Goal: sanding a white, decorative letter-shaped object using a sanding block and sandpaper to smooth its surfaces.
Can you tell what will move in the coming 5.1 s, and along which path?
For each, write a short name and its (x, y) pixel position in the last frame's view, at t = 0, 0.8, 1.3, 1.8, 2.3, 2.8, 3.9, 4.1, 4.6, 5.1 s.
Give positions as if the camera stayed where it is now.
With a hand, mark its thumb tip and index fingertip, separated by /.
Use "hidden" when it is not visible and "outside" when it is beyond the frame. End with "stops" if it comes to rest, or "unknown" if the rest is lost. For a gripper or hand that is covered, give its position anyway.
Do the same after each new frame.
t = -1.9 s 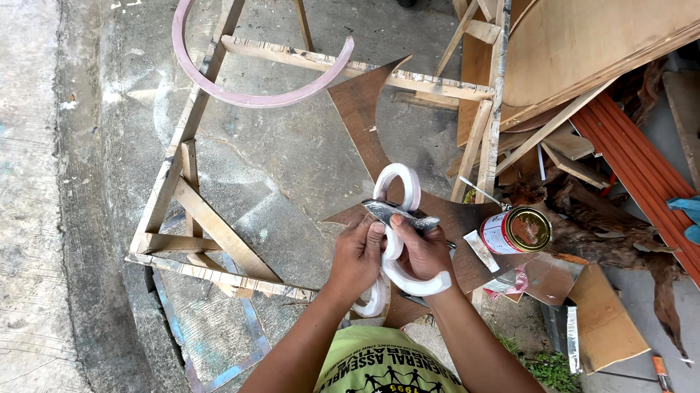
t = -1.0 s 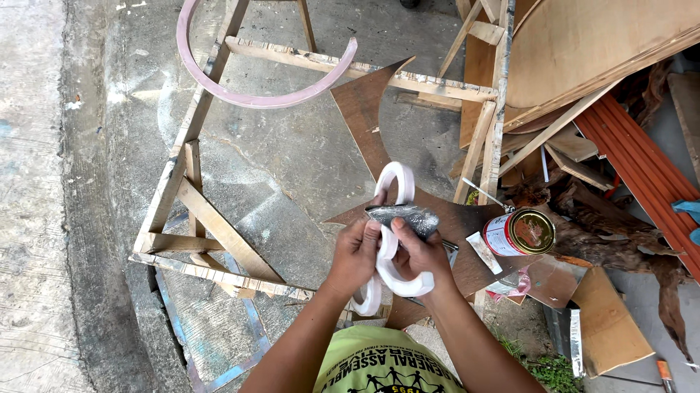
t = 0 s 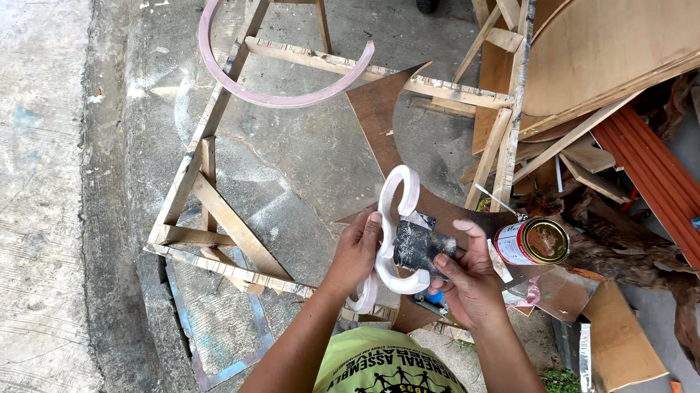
white curly decorative letter: (387, 240) (398, 268) (390, 266) (391, 263) (383, 267) (393, 273) (389, 267) (391, 265) (406, 270) (409, 274)
dark folded sandpaper piece: (422, 248) (393, 234) (393, 246) (391, 234) (396, 248) (412, 255) (410, 254) (411, 251) (413, 250) (418, 236)
left hand: (377, 216)/(388, 217) (396, 244)/(405, 253) (396, 253)/(403, 249) (389, 247)/(394, 250) (387, 251)/(394, 258) (391, 250)/(405, 261) (402, 258)/(395, 247) (405, 253)/(399, 241) (419, 260)/(421, 261) (422, 265)/(419, 261)
right hand: (438, 259)/(452, 229) (420, 272)/(405, 237) (423, 282)/(403, 246) (416, 281)/(394, 233) (409, 275)/(402, 246) (416, 279)/(415, 248) (430, 288)/(409, 240) (434, 287)/(411, 236) (428, 282)/(414, 235) (432, 282)/(420, 234)

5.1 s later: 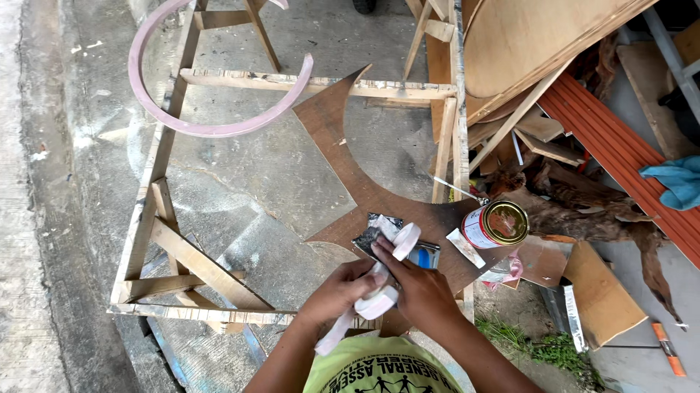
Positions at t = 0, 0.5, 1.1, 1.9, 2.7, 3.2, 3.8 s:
dark folded sandpaper piece: (375, 248) (378, 254) (386, 260) (376, 256) (374, 245) (374, 261) (364, 247)
left hand: (382, 278)/(382, 272) (388, 279)/(386, 280) (392, 281)/(392, 283) (382, 280)/(385, 281) (383, 279)/(385, 282) (369, 275)/(371, 266) (381, 282)/(386, 280)
right hand: (398, 291)/(376, 247) (401, 292)/(382, 247) (407, 296)/(387, 251) (409, 296)/(375, 251) (410, 281)/(374, 246) (398, 293)/(370, 254) (396, 287)/(365, 247)

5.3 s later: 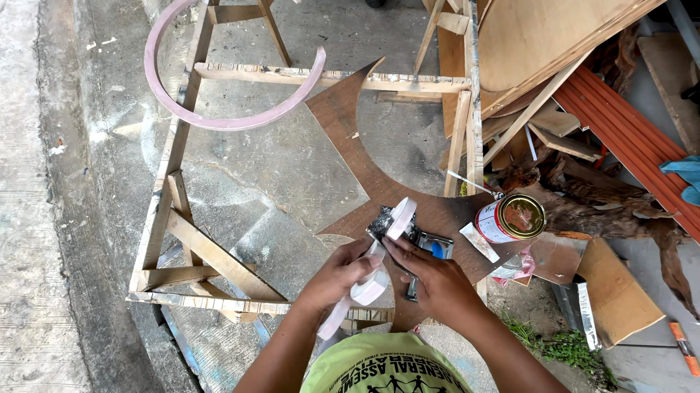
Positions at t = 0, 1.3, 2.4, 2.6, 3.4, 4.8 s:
white curly decorative letter: (371, 267) (373, 273) (369, 266) (381, 269) (388, 271) (388, 272)
left hand: (376, 265)/(384, 259) (381, 260)/(387, 246) (375, 248)/(384, 247) (387, 253)/(388, 243) (396, 270)/(400, 257) (398, 272)/(395, 256)
right hand: (419, 275)/(379, 241) (415, 272)/(379, 232) (414, 259)/(381, 225) (415, 254)/(381, 220) (404, 262)/(373, 219) (408, 273)/(384, 231)

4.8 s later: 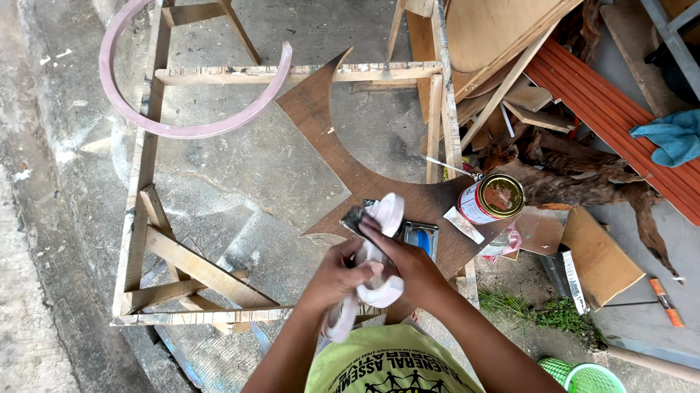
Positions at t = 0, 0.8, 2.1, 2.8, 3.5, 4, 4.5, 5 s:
white curly decorative letter: (370, 265) (337, 236) (357, 219) (347, 223) (368, 220) (363, 209) (356, 206) (359, 198)
dark folded sandpaper piece: (362, 225) (383, 248) (377, 197) (361, 218) (342, 240) (338, 242) (324, 229) (324, 230)
left hand: (379, 264)/(376, 248) (345, 246)/(308, 194) (350, 232)/(344, 220) (355, 242)/(338, 227) (360, 254)/(360, 232) (330, 265)/(355, 235) (320, 234)/(347, 221) (316, 233)/(344, 216)
right hand: (389, 265)/(360, 225) (408, 264)/(389, 236) (414, 226)/(386, 205) (382, 246)/(360, 225) (364, 255)/(336, 231) (359, 257)/(341, 239) (348, 262)/(327, 238) (350, 269)/(326, 243)

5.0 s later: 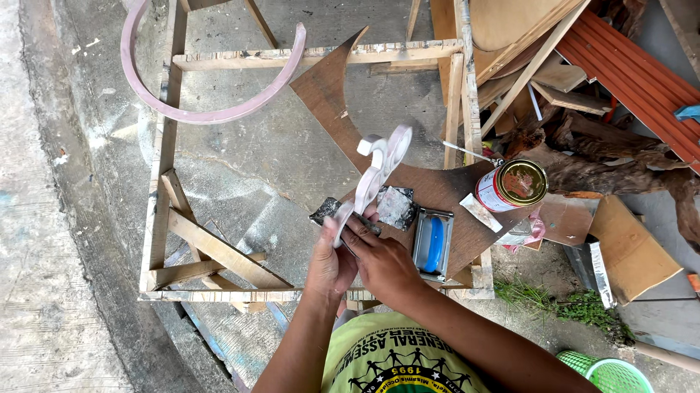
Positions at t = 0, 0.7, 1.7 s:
dark folded sandpaper piece: (334, 215) (331, 200) (348, 217)
left hand: (326, 218)/(356, 201) (343, 205)/(353, 195) (347, 192)/(357, 189)
right hand: (359, 254)/(335, 228) (361, 232)/(338, 215) (372, 239)/(344, 213)

